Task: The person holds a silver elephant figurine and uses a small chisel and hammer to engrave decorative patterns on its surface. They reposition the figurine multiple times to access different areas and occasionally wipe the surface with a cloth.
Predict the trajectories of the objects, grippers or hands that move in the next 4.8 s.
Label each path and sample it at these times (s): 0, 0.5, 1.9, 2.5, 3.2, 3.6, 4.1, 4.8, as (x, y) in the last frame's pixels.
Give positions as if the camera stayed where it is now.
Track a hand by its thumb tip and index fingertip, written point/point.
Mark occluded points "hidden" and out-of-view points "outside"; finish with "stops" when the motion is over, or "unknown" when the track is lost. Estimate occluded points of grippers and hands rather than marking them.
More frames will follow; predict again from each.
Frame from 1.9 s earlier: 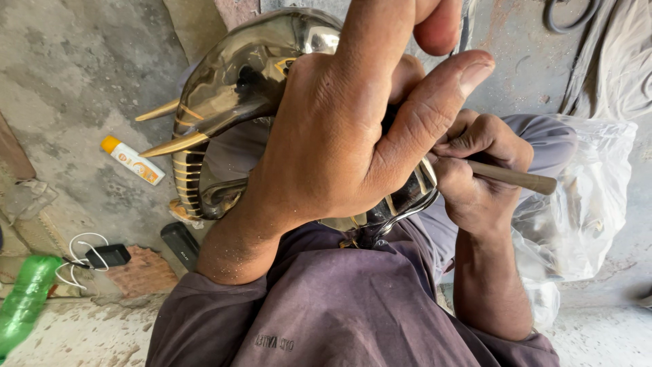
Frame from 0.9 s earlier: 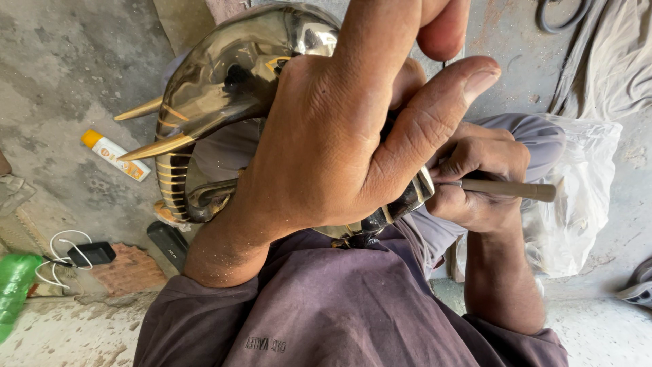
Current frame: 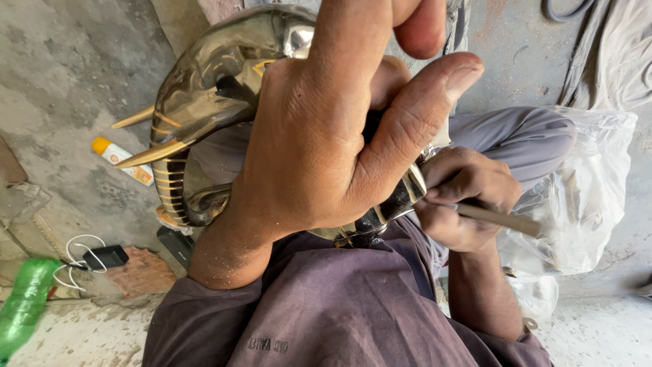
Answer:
silver elephant figurine: (290, 120) (288, 122) (288, 131) (334, 134) (366, 125) (364, 148) (368, 178) (359, 230)
wooden-handled chisel: (484, 215) (467, 222) (472, 217) (438, 209) (514, 139) (477, 4) (552, 86) (294, 217)
left hand: (434, 79)/(407, 30) (422, 91)/(414, 15) (424, 78)/(412, 7) outside (217, 64)/(219, 75) (268, 179)/(291, 177) (334, 199)/(333, 195) (295, 214)/(304, 205)
right hand: (421, 195)/(441, 196) (425, 174)/(433, 185) (427, 187)/(444, 191) (429, 185)/(414, 169) (516, 88)/(501, 119) (410, 11)/(453, 1) (547, 57)/(538, 47) (570, 225)/(573, 214)

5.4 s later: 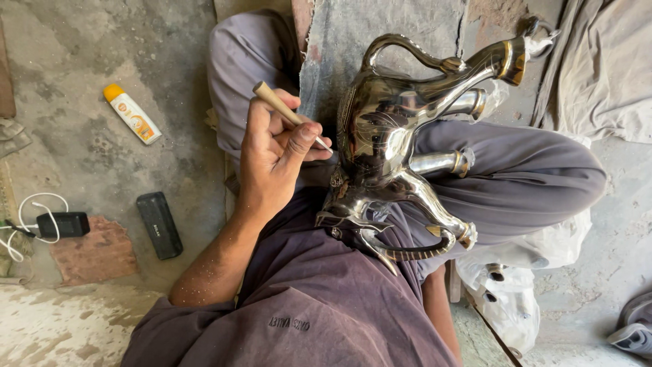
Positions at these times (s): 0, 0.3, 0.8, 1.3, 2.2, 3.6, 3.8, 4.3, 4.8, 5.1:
wooden-handled chisel: (291, 117) (297, 118) (328, 111) (424, 112) (420, 137) (410, 147) (403, 150) (427, 110) (436, 147) (433, 160)
flat wooden mallet: hidden hidden (532, 292) (565, 215) (496, 188) (556, 185) (524, 182) (540, 209) (549, 219) (528, 223)
left hand: (309, 126)/(296, 104) (315, 126)/(303, 107) (348, 134)/(337, 108) (415, 149)/(432, 103) (383, 139)/(417, 132) (409, 167)/(421, 131) (407, 171)/(421, 136) (419, 145)/(432, 103) (414, 155)/(438, 133) (408, 155)/(446, 149)
right hand: (414, 220)/(417, 221) (419, 224)/(424, 219) (521, 280)/(540, 278) (520, 241)/(526, 244) (501, 218)/(531, 185) (600, 238)/(602, 204) (576, 242)/(594, 200) (485, 252)/(514, 248) (486, 237)/(518, 222) (463, 244)/(501, 236)

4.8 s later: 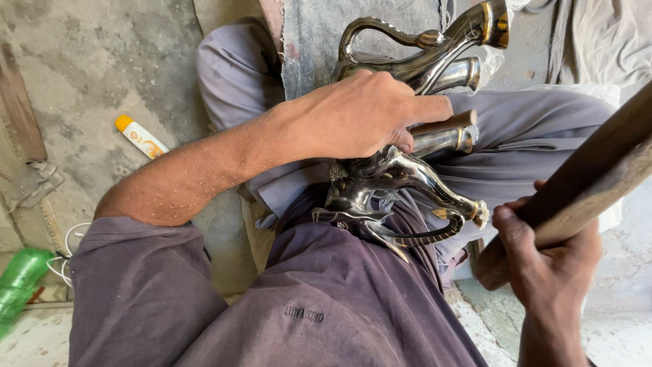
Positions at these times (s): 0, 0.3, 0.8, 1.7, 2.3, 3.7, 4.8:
wooden-handled chisel: (436, 125) (434, 140) (423, 165) (420, 198) (367, 167) (311, 276) hidden
flat wooden mallet: (576, 183) (557, 190) (478, 219) (513, 236) (515, 188) (459, 159) (459, 159)
left hand: (414, 138)/(435, 110) (408, 139)/(446, 126) (391, 152)/(427, 150) (397, 161)/(420, 173) (376, 188)/(377, 172) (341, 243)/(319, 245) (265, 203)/(247, 182)
right hand: (505, 212)/(540, 191) (482, 222)/(524, 209) (459, 242)/(513, 232) (484, 236)/(523, 231) (470, 220)/(507, 191) (434, 151)/(420, 152) (444, 213)/(439, 202)

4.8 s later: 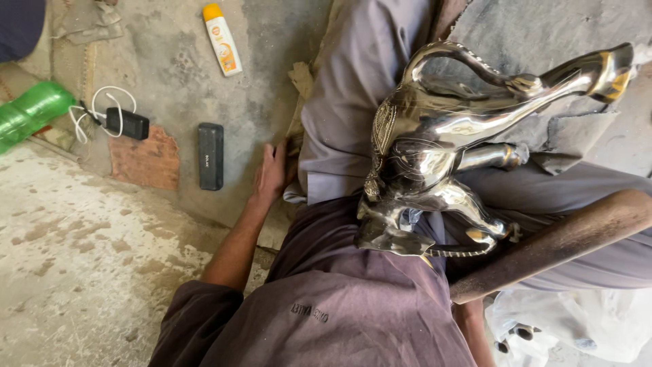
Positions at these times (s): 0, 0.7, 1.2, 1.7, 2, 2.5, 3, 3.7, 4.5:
silver elephant figurine: (423, 158) (423, 158) (423, 158) (423, 158) (423, 158) (423, 158) (430, 163) (425, 158) (398, 155)
wooden-handled chisel: hidden (321, 99) (523, 228) (515, 119) (516, 281) hidden hidden hidden (525, 131)
brown sharpening stone: hidden (341, 80) (533, 162) (557, 117) (557, 117) (514, 153) (576, 113) stops
small steel graver: hidden hidden hidden (519, 164) (506, 180) (487, 205) hidden hidden (523, 184)
left hand: (296, 156)/(290, 127) (340, 90)/(339, 43) (552, 196)/(579, 178) (509, 156)/(504, 108) (524, 248)/(524, 229) (490, 149)/(544, 140) (576, 140)/(524, 190) (547, 216)/(597, 260) (487, 179)/(447, 185)
right hand: (450, 251)/(449, 239) (522, 255)/(559, 247) (482, 204)/(556, 196) (510, 166)/(570, 158) (454, 271)/(478, 232) (480, 229)/(504, 209) (473, 219)/(497, 213) (453, 225)/(477, 211) (530, 187)/(540, 174)

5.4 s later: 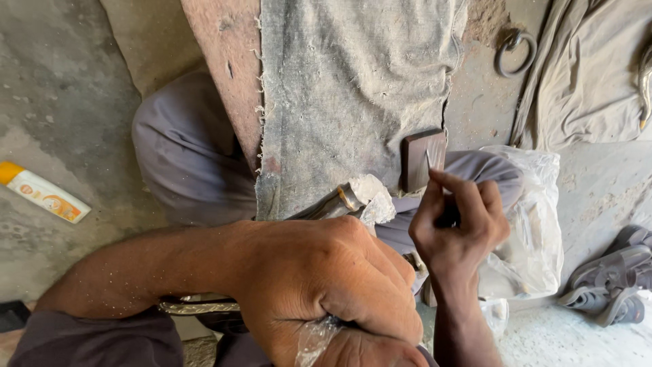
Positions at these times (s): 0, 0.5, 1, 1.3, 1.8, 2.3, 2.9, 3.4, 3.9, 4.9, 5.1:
silver elephant figurine: (265, 296) (263, 294) (265, 291) (266, 290) (266, 292) (263, 292) (262, 300) (299, 254) (294, 258) (261, 303) (264, 300)
small steel graver: (431, 173) (427, 197) (433, 166) (428, 193) (430, 166) (431, 172) (432, 199) (419, 211) (416, 210) (431, 158) (425, 194)
left hand: (384, 362)/(375, 364) (380, 352)/(361, 346) (411, 359)/(396, 356) (419, 349)/(399, 330) (413, 346)/(384, 333) (401, 342)/(375, 333) (390, 356)/(378, 348) outside/(311, 346) outside/(318, 356) outside/(391, 359) outside/(403, 345)
right hand: (438, 187)/(437, 179) (440, 195)/(438, 188) (440, 178)/(436, 169) (433, 198)/(438, 192) (436, 178)/(436, 171) (430, 177)/(431, 173) (420, 208)/(436, 192) (414, 229)/(427, 211) (414, 224)/(420, 214) (433, 181)/(429, 175) (432, 191)/(429, 180)

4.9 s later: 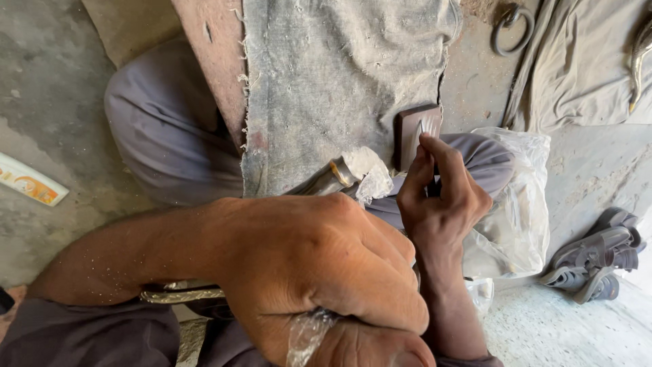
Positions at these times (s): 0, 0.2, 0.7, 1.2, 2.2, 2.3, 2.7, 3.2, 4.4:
silver elephant figurine: (250, 285) (251, 283) (249, 286) (254, 282) (253, 281) (255, 280) (304, 218) (300, 221) (256, 283)
small steel graver: (424, 139) (417, 175) (423, 142) (420, 162) (421, 188) (413, 182) (412, 191) (413, 188) hidden
left hand: outside/(381, 339) outside/(394, 325) (382, 345)/(396, 329) (401, 327)/(408, 316) (387, 351)/(367, 332) (368, 352)/(345, 337) (337, 358)/(298, 335) outside/(310, 351) (433, 332)/(420, 313)
right hand: (425, 162)/(422, 156) (424, 173)/(421, 162) (427, 163)/(424, 155) (421, 169)/(426, 162) (417, 192)/(427, 175) (416, 195)/(423, 178) (411, 208)/(424, 186) (416, 201)/(420, 188) (433, 155)/(431, 151)

